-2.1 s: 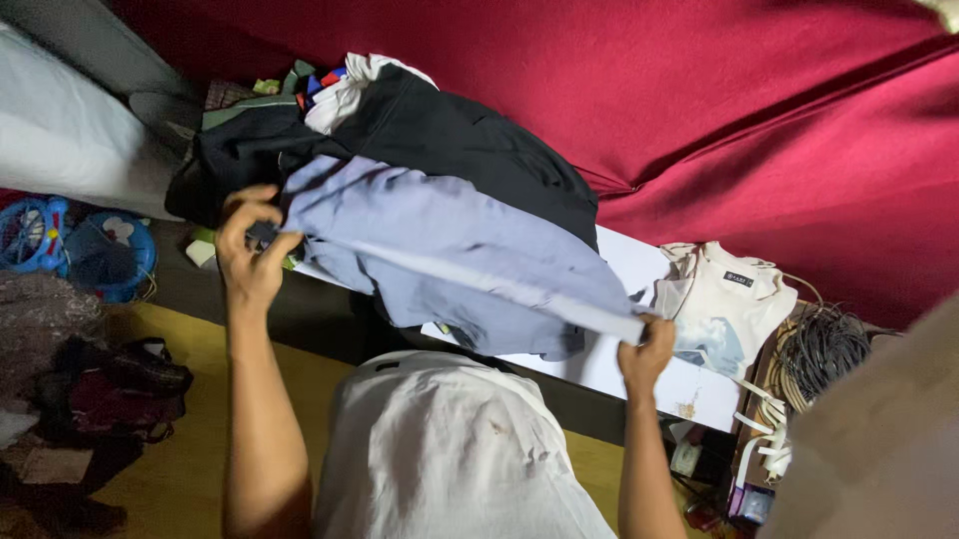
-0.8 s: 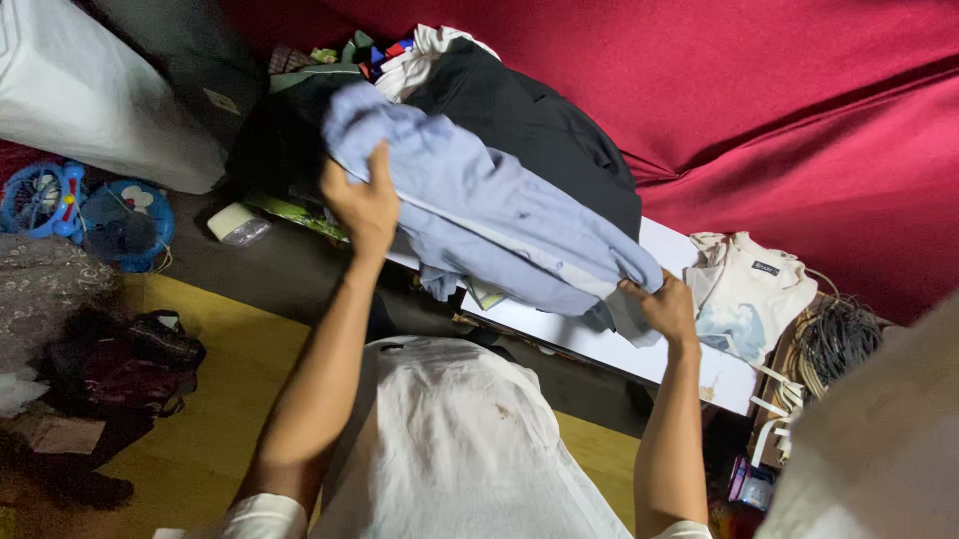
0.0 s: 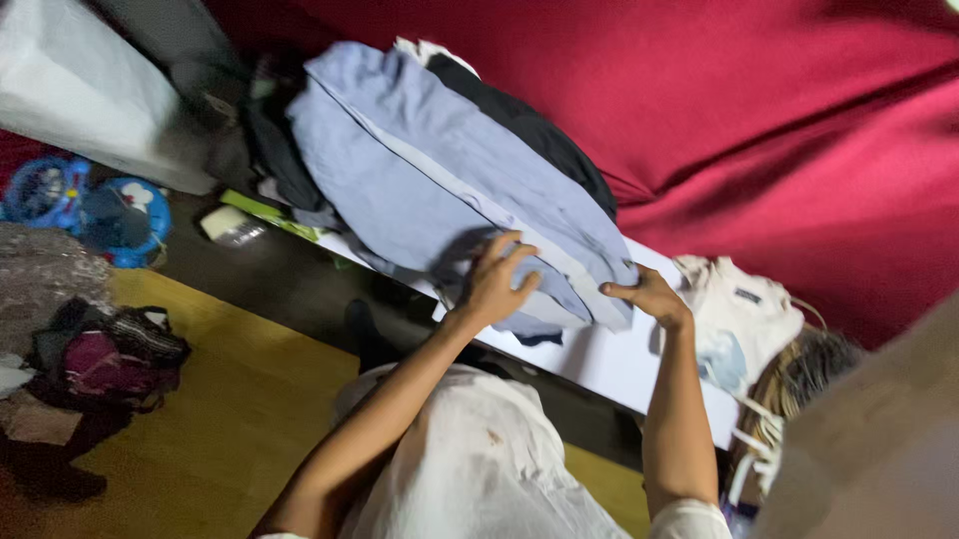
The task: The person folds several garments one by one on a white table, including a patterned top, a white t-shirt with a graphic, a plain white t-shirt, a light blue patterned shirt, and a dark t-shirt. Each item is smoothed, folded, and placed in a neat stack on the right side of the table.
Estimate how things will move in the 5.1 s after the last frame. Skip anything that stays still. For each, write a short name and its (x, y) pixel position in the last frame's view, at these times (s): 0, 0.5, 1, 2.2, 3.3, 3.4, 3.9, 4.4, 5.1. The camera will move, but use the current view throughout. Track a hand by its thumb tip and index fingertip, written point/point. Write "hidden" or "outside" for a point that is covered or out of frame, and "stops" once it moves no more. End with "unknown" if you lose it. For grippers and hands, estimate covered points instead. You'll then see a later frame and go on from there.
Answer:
light blue shirt: (457, 192) (459, 190) (441, 198) (455, 190) (425, 155) (425, 139) (467, 147) (562, 141) (499, 186)
left hand: (534, 270)/(531, 245) (553, 317)/(570, 267) (556, 327)/(564, 276) (487, 213)/(503, 217) (424, 173)/(421, 123) (415, 124)/(404, 79) (471, 213)/(456, 165) (541, 235)/(519, 169) (444, 203)/(453, 204)
right hand: (602, 288)/(614, 263) (625, 304)/(619, 284) (605, 310)/(607, 301) (537, 261)/(547, 260) (443, 192)/(475, 139) (445, 189)/(482, 139) (531, 187)/(537, 184) (621, 217)/(650, 186) (441, 287)/(466, 249)

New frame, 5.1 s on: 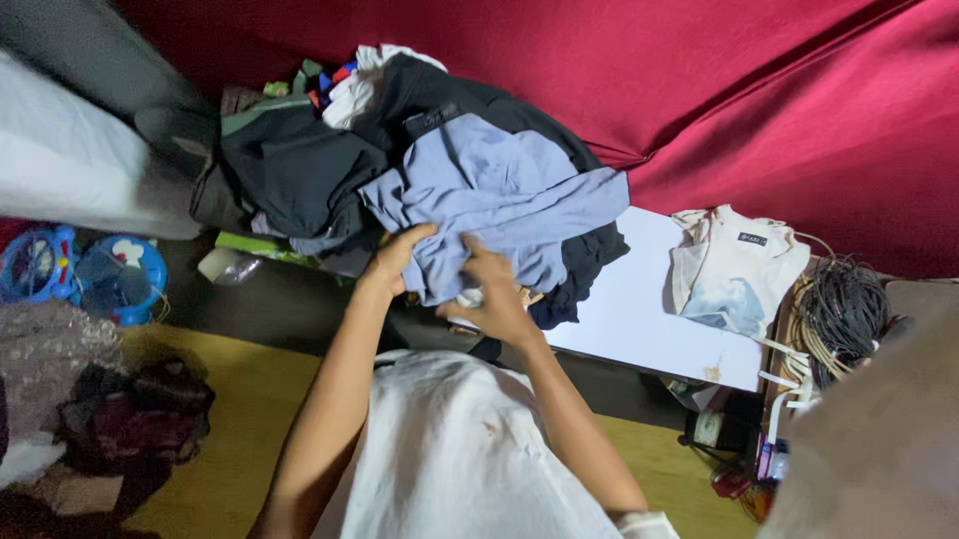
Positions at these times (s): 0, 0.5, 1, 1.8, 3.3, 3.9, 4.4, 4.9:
light blue shirt: (487, 207) (493, 212) (490, 209) (596, 302) (826, 311) (771, 263) stops
black garment with white trim: (465, 99) (465, 99) (465, 99) (465, 99) (465, 99) (465, 99) (496, 134) (553, 147)
left hand: (431, 223)/(440, 221) (431, 228)/(450, 234) (463, 245)/(432, 228) (564, 299)/(569, 306) (711, 317)/(697, 309) (460, 228)/(442, 217) (402, 204)/(387, 184) (353, 147)/(354, 132)
right hand: (447, 311)/(464, 270) (620, 203)/(627, 204) (545, 235)/(579, 221) (592, 328)/(568, 300) (769, 312)/(804, 299) (607, 254)/(608, 243) (510, 179)/(518, 154) (667, 209)/(666, 197)

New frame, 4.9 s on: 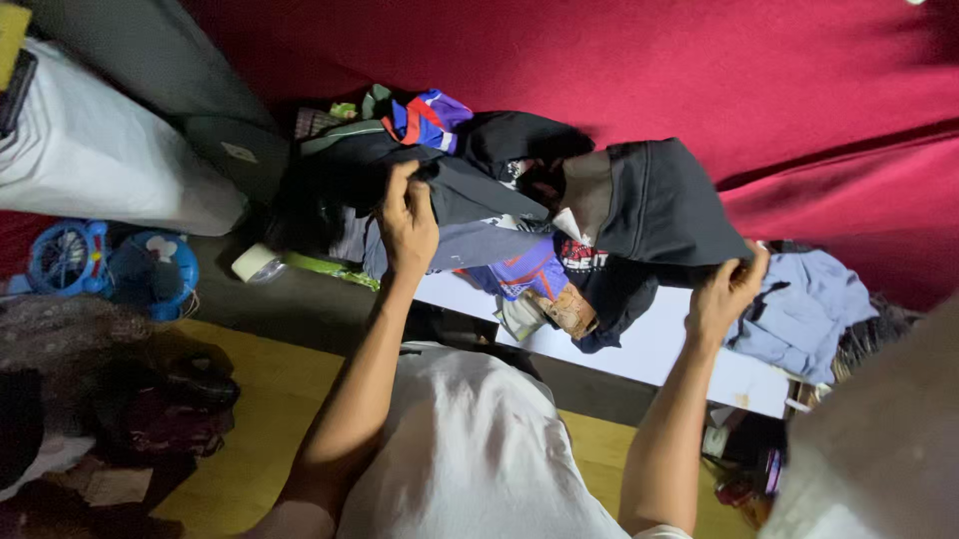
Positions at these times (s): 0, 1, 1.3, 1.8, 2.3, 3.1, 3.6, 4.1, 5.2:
black garment with white trim: (637, 202) (580, 188) (530, 178) (535, 179) (574, 199) (522, 198) (495, 186) (500, 198) (545, 338)
left hand: (417, 181)/(418, 165) (464, 143)/(455, 129) (396, 142)/(359, 122) (451, 200)/(458, 176) (414, 108)/(406, 129) (488, 205)/(479, 190) (567, 199)/(563, 186) (516, 223)/(500, 183) (560, 465)/(576, 447)
right hand: (727, 253)/(727, 241) (733, 165)/(746, 162) (603, 229)/(635, 196) (583, 253)/(611, 230) (807, 268)/(792, 254) (648, 282)/(661, 276) (550, 298)/(580, 258) (668, 296)/(675, 290) (706, 482)/(710, 481)

